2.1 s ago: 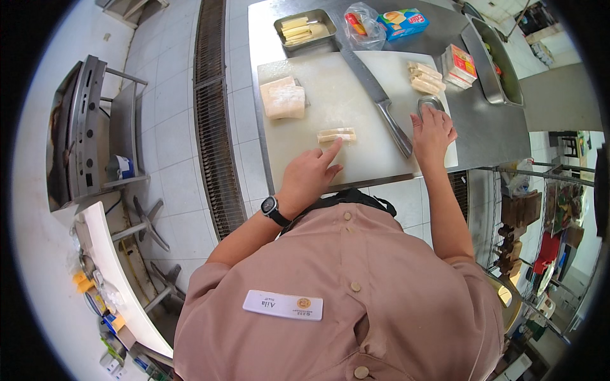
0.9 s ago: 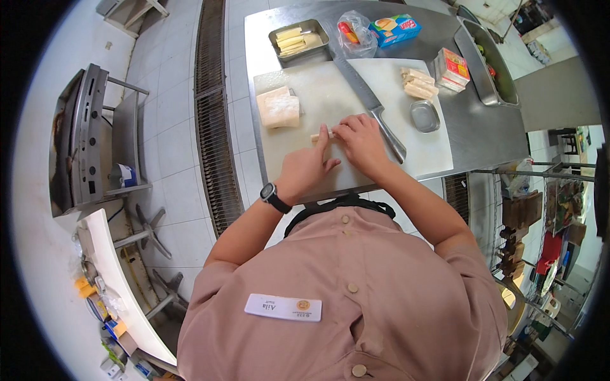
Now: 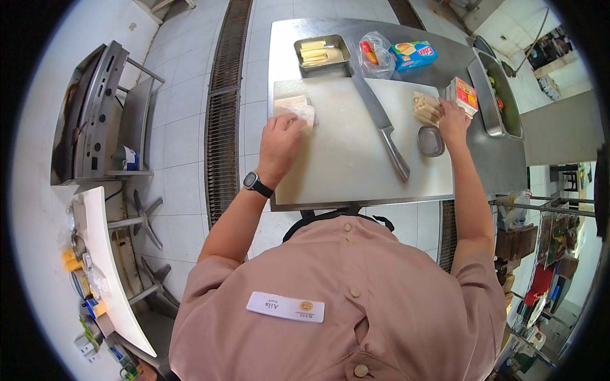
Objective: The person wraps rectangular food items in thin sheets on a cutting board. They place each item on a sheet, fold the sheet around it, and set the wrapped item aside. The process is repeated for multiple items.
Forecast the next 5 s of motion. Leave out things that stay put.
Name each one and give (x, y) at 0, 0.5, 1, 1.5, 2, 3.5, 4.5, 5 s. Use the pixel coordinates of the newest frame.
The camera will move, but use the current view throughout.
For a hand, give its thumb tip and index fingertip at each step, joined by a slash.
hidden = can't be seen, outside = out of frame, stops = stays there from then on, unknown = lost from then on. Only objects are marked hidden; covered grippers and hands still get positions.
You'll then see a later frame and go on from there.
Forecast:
thin square pastry wrapper: (298, 117) (299, 118) (302, 118) (341, 146) (339, 152) (338, 157) (332, 149) (336, 149)
left hand: (300, 136)/(303, 122) (295, 119)/(292, 111) (297, 118)/(296, 107) (335, 148)/(341, 133) (326, 169)/(332, 138) (326, 174)/(329, 168) (323, 159)/(322, 155) (330, 163)/(332, 154)
right hand: (444, 111)/(439, 100) (319, 112)/(322, 106) (317, 114)/(320, 111) (357, 152)/(358, 144) (352, 98)/(351, 93) (345, 141)/(342, 134) (346, 154)/(345, 148) (347, 155)/(344, 151)

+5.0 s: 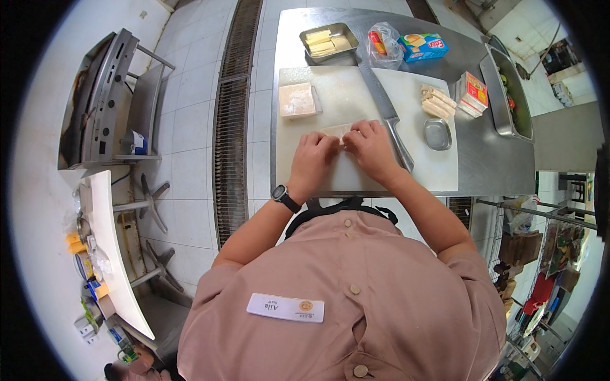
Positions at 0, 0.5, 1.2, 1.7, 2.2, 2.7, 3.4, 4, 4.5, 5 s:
thin square pastry wrapper: (339, 137) (340, 138) (337, 131) (338, 132) (338, 131) (336, 132) (335, 124) (362, 125) stops
left hand: (333, 152)/(336, 143) (332, 149)/(335, 140) (329, 141)/(329, 135) (345, 161)/(342, 138) (349, 170)/(338, 135) (348, 170)/(337, 136) (348, 146)/(329, 108) (323, 121)/(317, 110) (358, 124)/(358, 120) (352, 113)/(355, 117)
right hand: (351, 145)/(348, 140) (354, 147)/(350, 138) (350, 138)/(344, 134) (414, 126)/(425, 116) (381, 137)/(373, 121) (355, 139)/(346, 133) (343, 131)/(337, 119) (366, 131)/(365, 122) (365, 136)/(361, 124) (370, 134)/(367, 117)

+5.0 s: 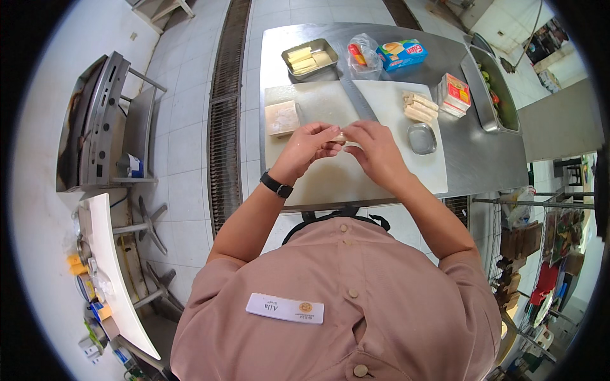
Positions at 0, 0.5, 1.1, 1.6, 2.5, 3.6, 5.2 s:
thin square pastry wrapper: (343, 140) (421, 102) hidden hidden hidden hidden hidden
thin square pastry wrapper: (281, 117) (283, 117) (284, 117) (272, 103) (301, 123) (329, 132) (329, 153)
left hand: (335, 127)/(339, 130) (291, 135)/(289, 120) (281, 128)/(280, 125) (266, 98)/(268, 99) (297, 114)/(297, 114) (322, 138)/(319, 119) (321, 174)/(328, 159)
right hand: (354, 145)/(349, 130) (429, 106)/(429, 96) (382, 104)/(380, 91) (282, 118)/(279, 108) (304, 115)/(303, 118) (340, 140)/(344, 121) (298, 62)/(315, 49)

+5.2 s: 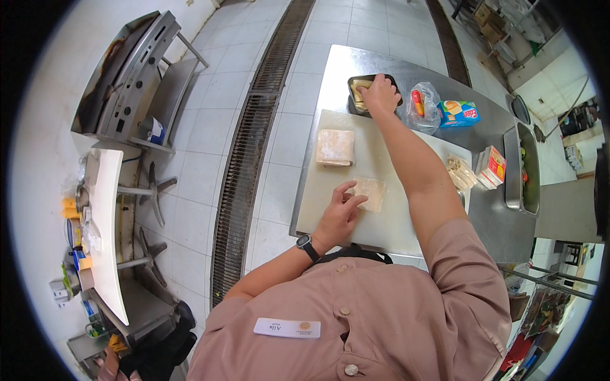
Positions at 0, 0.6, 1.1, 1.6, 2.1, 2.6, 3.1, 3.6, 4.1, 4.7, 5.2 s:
left hand: (353, 211)/(365, 199) (355, 213)/(363, 204) (354, 207)/(356, 203) (354, 201)/(356, 196) (356, 192)/(357, 187) (359, 196)/(365, 188) (360, 192)/(360, 183) (360, 184)/(363, 173) (365, 213)/(371, 186) (361, 213)/(365, 190) (367, 206)/(370, 174)
right hand: (358, 89)/(378, 81) (366, 90)/(372, 84) (375, 193)/(374, 186) (379, 200)/(378, 187) (377, 196)/(377, 191) (375, 198)/(374, 192) (381, 193)/(377, 185) (399, 187)/(400, 177) (436, 208)/(448, 198) (363, 188)/(357, 180) (376, 189)/(374, 176)

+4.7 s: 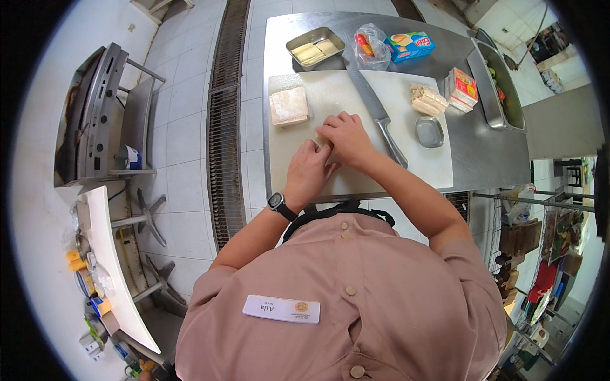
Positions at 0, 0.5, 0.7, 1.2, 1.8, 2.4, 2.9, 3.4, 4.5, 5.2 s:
thin square pastry wrapper: (331, 138) (331, 129) (330, 122) (387, 96) (427, 79) stops
thin square pastry wrapper: (289, 105) (289, 105) (289, 105) (289, 104) (289, 104) (289, 105) (289, 106) (297, 97) (342, 144) (342, 144)
left hand: (335, 166)/(332, 141) (339, 157)/(332, 124) (339, 145)/(327, 111) (296, 121)/(289, 107) (287, 122)/(287, 119) (284, 123)/(287, 119) (283, 121)/(282, 115) (283, 97)/(285, 97) (338, 162)/(334, 145) (337, 165)/(337, 143)
right hand: (330, 140)/(323, 134) (344, 137)/(338, 125) (339, 132)/(335, 120) (401, 88)/(395, 89) (433, 71)/(428, 73) (422, 70)/(419, 67) (311, 114)/(304, 109) (312, 82)/(309, 80) (315, 63)/(309, 61) (320, 56)/(316, 51)

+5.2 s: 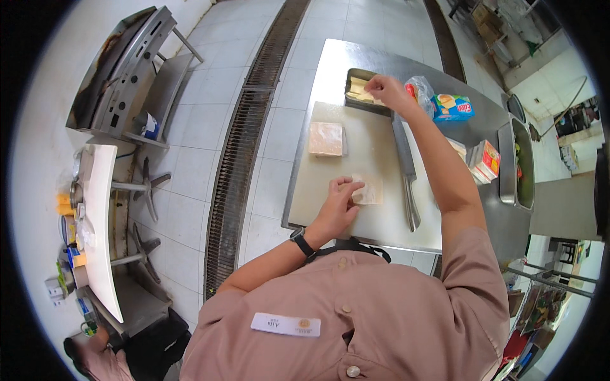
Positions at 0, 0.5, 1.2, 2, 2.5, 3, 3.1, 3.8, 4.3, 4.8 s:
thin square pastry wrapper: (367, 189) (362, 187) (364, 185) (366, 181) (367, 178) (368, 177) (368, 178) (363, 177) (365, 177) (361, 164)
pale yellow cheese stick: (363, 84) (362, 185) (362, 189) hidden hidden hidden hidden hidden hidden hidden
left hand: (355, 206)/(361, 186) (346, 203)/(350, 199) (349, 194)/(346, 190) (356, 193)/(363, 186) (358, 187)/(359, 180) (355, 181)/(354, 176) (356, 181)/(355, 173) (359, 211)/(363, 182) (361, 209)/(364, 179) (364, 186)/(360, 149)
right hand: (368, 95)/(366, 89) (371, 184)/(372, 179) (372, 199)/(373, 191) (375, 194)/(374, 188) (376, 190)/(373, 183) (391, 188)/(385, 176) (411, 188)/(411, 175) (372, 188)/(368, 174) (386, 187)/(383, 177) (361, 177)/(364, 162)

